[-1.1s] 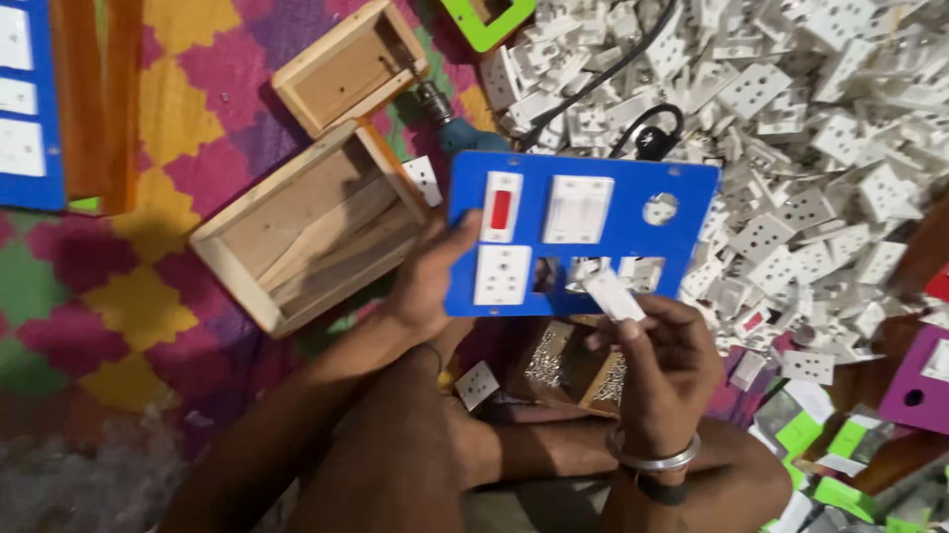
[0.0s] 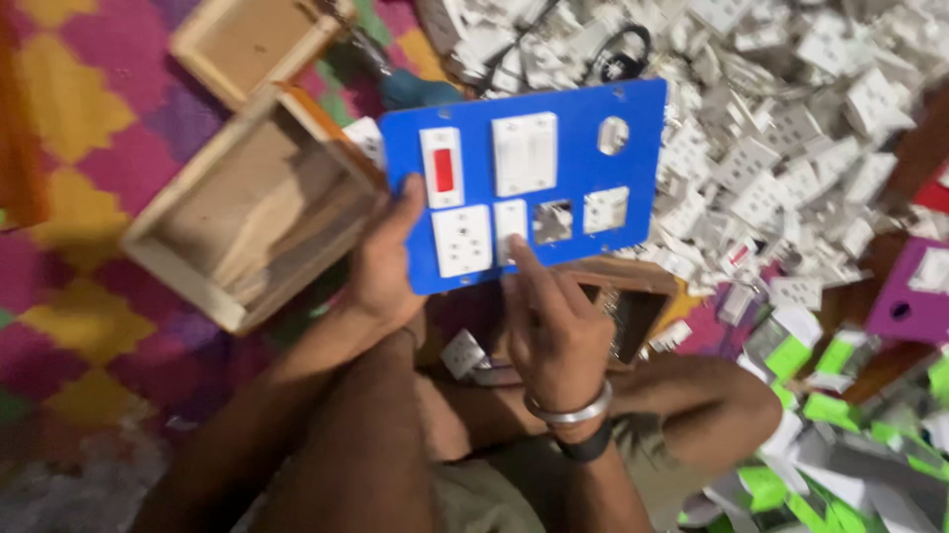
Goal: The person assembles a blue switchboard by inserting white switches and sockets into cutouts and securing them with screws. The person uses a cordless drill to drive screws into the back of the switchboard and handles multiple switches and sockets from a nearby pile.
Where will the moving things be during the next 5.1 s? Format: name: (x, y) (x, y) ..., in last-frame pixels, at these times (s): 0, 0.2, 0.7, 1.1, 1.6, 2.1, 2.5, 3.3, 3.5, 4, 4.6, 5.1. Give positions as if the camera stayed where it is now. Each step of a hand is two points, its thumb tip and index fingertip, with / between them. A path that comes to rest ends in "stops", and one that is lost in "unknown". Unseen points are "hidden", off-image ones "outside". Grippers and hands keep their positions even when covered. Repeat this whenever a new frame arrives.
blue switchboard panel: (528, 185) (528, 179) (549, 201) (556, 203) (558, 202) (547, 208) (563, 218) (577, 207) (581, 225) (618, 242) (525, 172) (550, 202)
narrow white rocker switch: (510, 230) (508, 233) (521, 249) (526, 252) (522, 244) (520, 249) (528, 265) (529, 256) (559, 259) (525, 224) (478, 176) (517, 211)
left hand: (415, 179)/(457, 148) (404, 177)/(450, 147) (438, 188)/(468, 145) (447, 192)/(472, 152) (431, 188)/(461, 149) (440, 194)/(464, 150) (465, 209)/(493, 170) (434, 196)/(445, 142) (485, 271)/(440, 136) (531, 300)/(568, 245) (395, 182)/(450, 164) (451, 213)/(505, 199)
right hand: (517, 282)/(521, 246) (593, 313)/(602, 292) (622, 329)/(628, 312) (547, 304)/(546, 291) (527, 277)/(538, 296) (610, 327)/(616, 318) (611, 324)/(612, 311) (622, 284)/(629, 269) (655, 265)/(640, 261) (742, 218)/(688, 206) (526, 320)/(526, 323) (568, 288)/(573, 280)

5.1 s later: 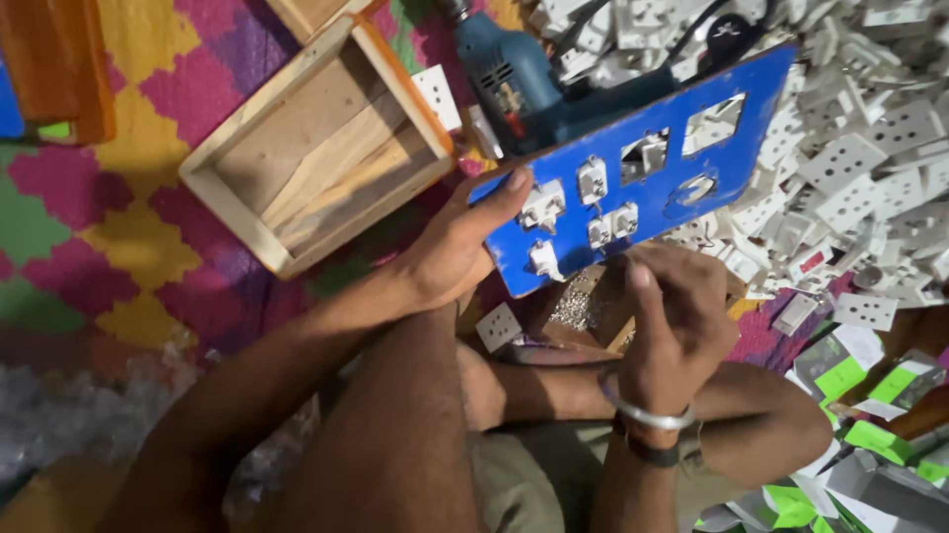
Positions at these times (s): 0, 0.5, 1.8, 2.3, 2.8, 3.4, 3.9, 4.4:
blue switchboard panel: (630, 175) (643, 174) (635, 198) (620, 159) (641, 193) (665, 219) stops
narrow white rocker switch: (592, 181) (601, 189) (597, 205) (580, 168) (602, 203) (618, 241) (616, 244) hidden
left hand: (521, 174)/(577, 167) (534, 190)/(582, 173) (531, 195)/(569, 189) (504, 169)/(557, 156) (546, 206)/(585, 178) (571, 247)/(612, 207) (571, 250)/(609, 208) (577, 260)/(615, 212)
right hand: (630, 272)/(638, 263) (609, 228)/(614, 216) (629, 214)/(652, 221) (580, 307)/(602, 292) (585, 307)/(599, 303) (647, 247)/(651, 234) (643, 240)/(651, 235) (652, 223)/(683, 225)

